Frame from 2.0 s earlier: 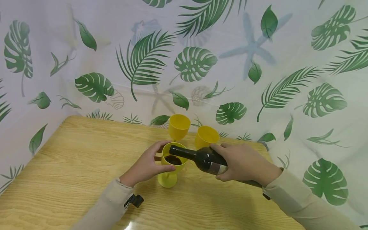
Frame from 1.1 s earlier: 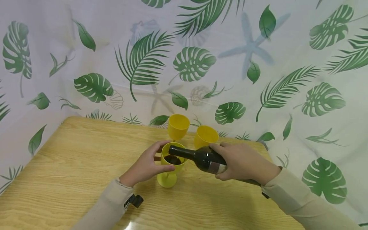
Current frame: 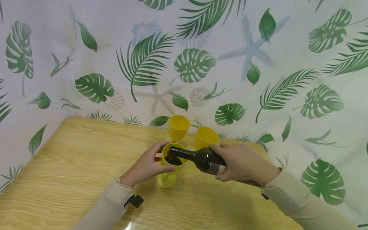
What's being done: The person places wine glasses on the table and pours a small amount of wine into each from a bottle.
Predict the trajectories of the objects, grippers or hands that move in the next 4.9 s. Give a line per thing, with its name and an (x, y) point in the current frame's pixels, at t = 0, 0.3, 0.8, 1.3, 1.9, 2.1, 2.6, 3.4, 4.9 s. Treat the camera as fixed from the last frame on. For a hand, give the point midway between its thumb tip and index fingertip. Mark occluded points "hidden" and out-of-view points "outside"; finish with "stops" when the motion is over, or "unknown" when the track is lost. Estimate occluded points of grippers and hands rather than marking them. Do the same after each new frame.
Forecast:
dark green wine bottle: (211, 162) (211, 162) (212, 162) (211, 163) (210, 163) (208, 163) (206, 164) stops
right hand: (216, 159) (216, 159) (217, 159) (216, 160) (213, 160) (212, 159) (209, 160) (206, 161) (203, 157)

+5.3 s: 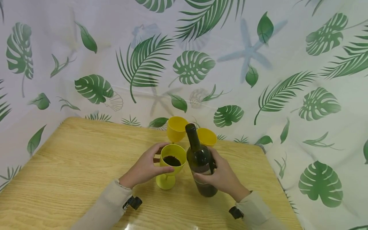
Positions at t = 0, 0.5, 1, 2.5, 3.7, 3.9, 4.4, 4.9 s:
dark green wine bottle: (201, 162) (212, 159) (231, 160) (256, 153) stops
lemon-yellow plastic wine glass: (171, 164) (172, 165) (172, 165) (172, 164) (172, 164) (169, 159) (150, 140) (135, 130)
left hand: (179, 152) (180, 153) (180, 152) (180, 153) (180, 152) (176, 148) (158, 129) (144, 120)
right hand: (201, 157) (215, 152) (232, 153) (256, 147) stops

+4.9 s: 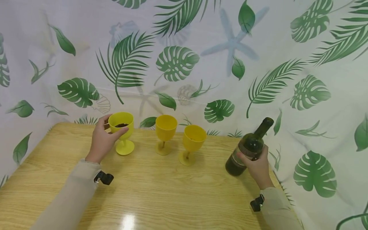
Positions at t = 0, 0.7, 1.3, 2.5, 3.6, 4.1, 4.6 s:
golden-yellow plastic wine glass: (166, 132) (166, 132) (166, 132) (166, 132) (165, 132) (165, 133) (165, 144)
left hand: (131, 120) (131, 120) (129, 120) (164, 134) (170, 126) (172, 127) (171, 138)

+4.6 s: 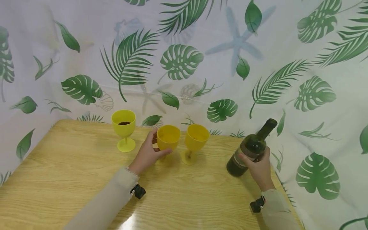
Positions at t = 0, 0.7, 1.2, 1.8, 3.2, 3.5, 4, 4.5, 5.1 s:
dark green wine bottle: (251, 149) (246, 151) (243, 153) (237, 156) (230, 158) (226, 159) (219, 162) (215, 161) (209, 160)
golden-yellow plastic wine glass: (167, 143) (175, 160) stops
left hand: (174, 137) (180, 153) (181, 154) (180, 154) (180, 153) (179, 152) (178, 150) unknown
right hand: (249, 145) (245, 146) (242, 147) (237, 150) (227, 151) (223, 152) (216, 156) (213, 158) (208, 157)

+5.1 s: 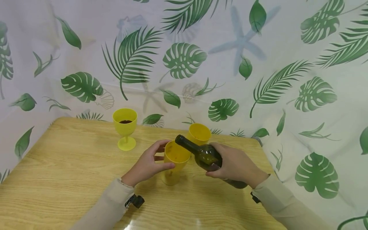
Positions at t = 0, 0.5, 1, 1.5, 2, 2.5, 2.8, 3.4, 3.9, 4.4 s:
dark green wine bottle: (211, 160) (211, 160) (213, 160) (214, 160) (215, 159) (216, 157) stops
right hand: (210, 157) (210, 156) (214, 158) (216, 158) (217, 158) (218, 157) stops

